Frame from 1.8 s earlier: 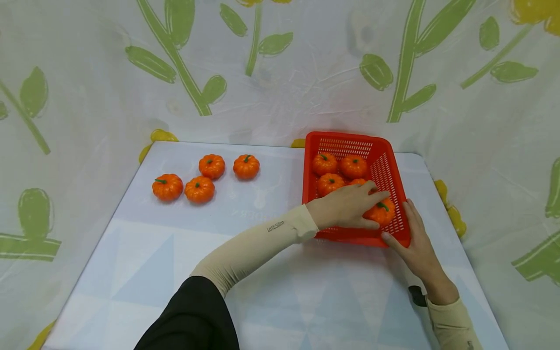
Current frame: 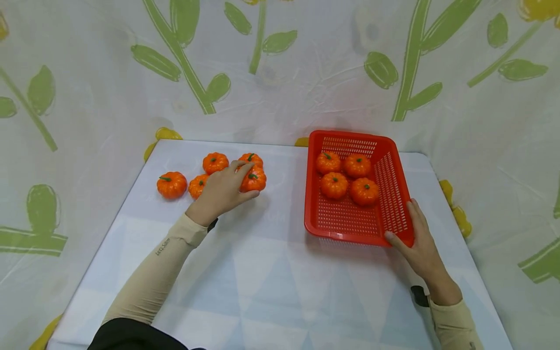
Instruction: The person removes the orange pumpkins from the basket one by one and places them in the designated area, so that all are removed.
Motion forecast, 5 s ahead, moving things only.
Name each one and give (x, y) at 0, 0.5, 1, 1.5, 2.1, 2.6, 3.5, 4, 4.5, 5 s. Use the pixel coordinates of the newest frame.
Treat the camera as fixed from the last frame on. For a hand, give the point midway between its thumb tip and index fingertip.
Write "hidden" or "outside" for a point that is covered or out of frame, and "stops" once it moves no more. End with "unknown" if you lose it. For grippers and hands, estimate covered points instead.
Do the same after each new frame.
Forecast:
small orange pumpkin: (252, 180) (240, 185) stops
small orange pumpkin: (334, 186) (334, 186) (334, 186) (334, 186) (334, 186) (334, 186) (334, 186) (337, 185) (337, 187) (347, 172)
left hand: (254, 179) (241, 184) (240, 185) (241, 183) (272, 164) (318, 159) (342, 182) (342, 187) (342, 189) (350, 173)

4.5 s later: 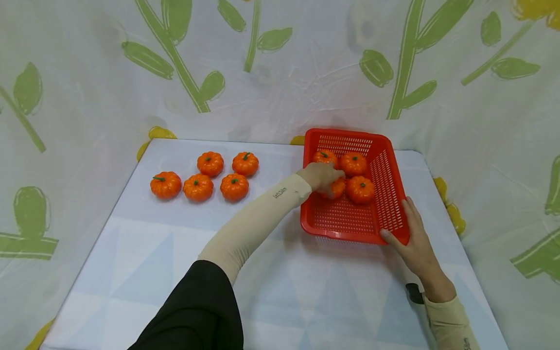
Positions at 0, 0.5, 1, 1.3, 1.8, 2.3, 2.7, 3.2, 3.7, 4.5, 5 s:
small orange pumpkin: (333, 186) (343, 171) (313, 155) (288, 156) (269, 179) (269, 189) stops
left hand: (338, 188) (346, 172) (317, 156) (294, 156) (273, 179) (271, 188) (270, 189) (269, 190) (274, 176) (340, 158) (368, 169)

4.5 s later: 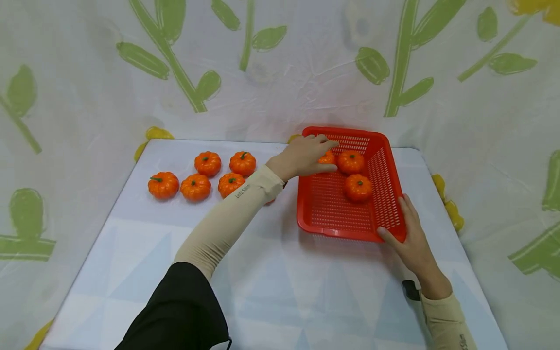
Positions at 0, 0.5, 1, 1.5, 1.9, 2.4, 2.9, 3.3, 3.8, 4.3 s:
small orange pumpkin: (358, 188) (358, 188) (358, 188) (359, 189) (361, 187) (361, 188) (365, 185) (348, 166) (299, 177) (235, 174)
left hand: (336, 157) (364, 167) (372, 183) (369, 192) (366, 189) (367, 190) (369, 187) (350, 170) (302, 180) (237, 177)

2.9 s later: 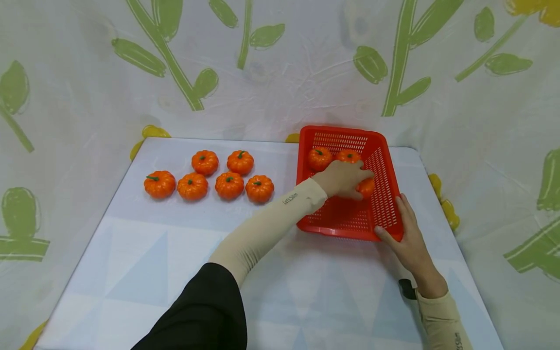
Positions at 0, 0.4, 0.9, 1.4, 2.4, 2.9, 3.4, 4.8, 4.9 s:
small orange pumpkin: (363, 185) (346, 165) (297, 176) (232, 174) (165, 205) stops
left hand: (367, 187) (348, 170) (300, 179) (234, 176) (166, 205) (168, 208) (166, 206) (229, 154) (238, 152)

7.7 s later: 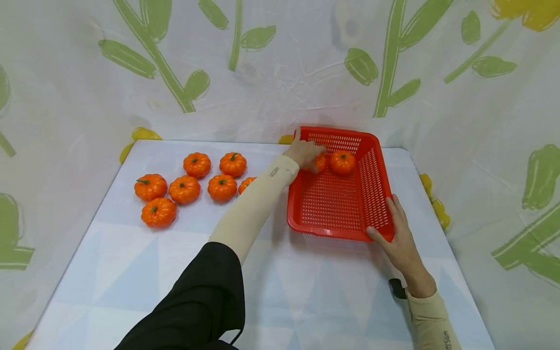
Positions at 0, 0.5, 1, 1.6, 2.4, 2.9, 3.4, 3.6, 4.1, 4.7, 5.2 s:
small orange pumpkin: (317, 162) (318, 162) (318, 157) (296, 147) (230, 163) (192, 195) (192, 212) stops
left hand: (321, 162) (323, 161) (324, 157) (301, 149) (235, 165) (197, 195) (195, 214) (197, 215) (201, 214) (202, 212) (219, 198)

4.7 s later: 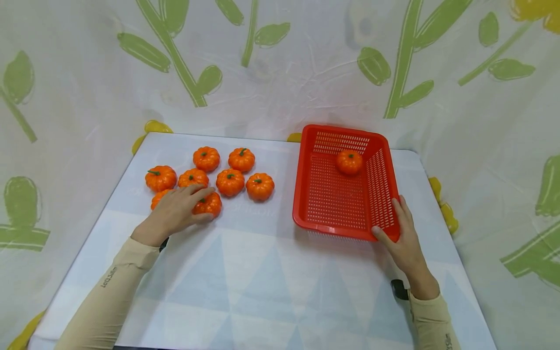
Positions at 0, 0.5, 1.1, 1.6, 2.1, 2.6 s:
left hand: (210, 205) (227, 192) (281, 174) (315, 162) (339, 148) (353, 147)

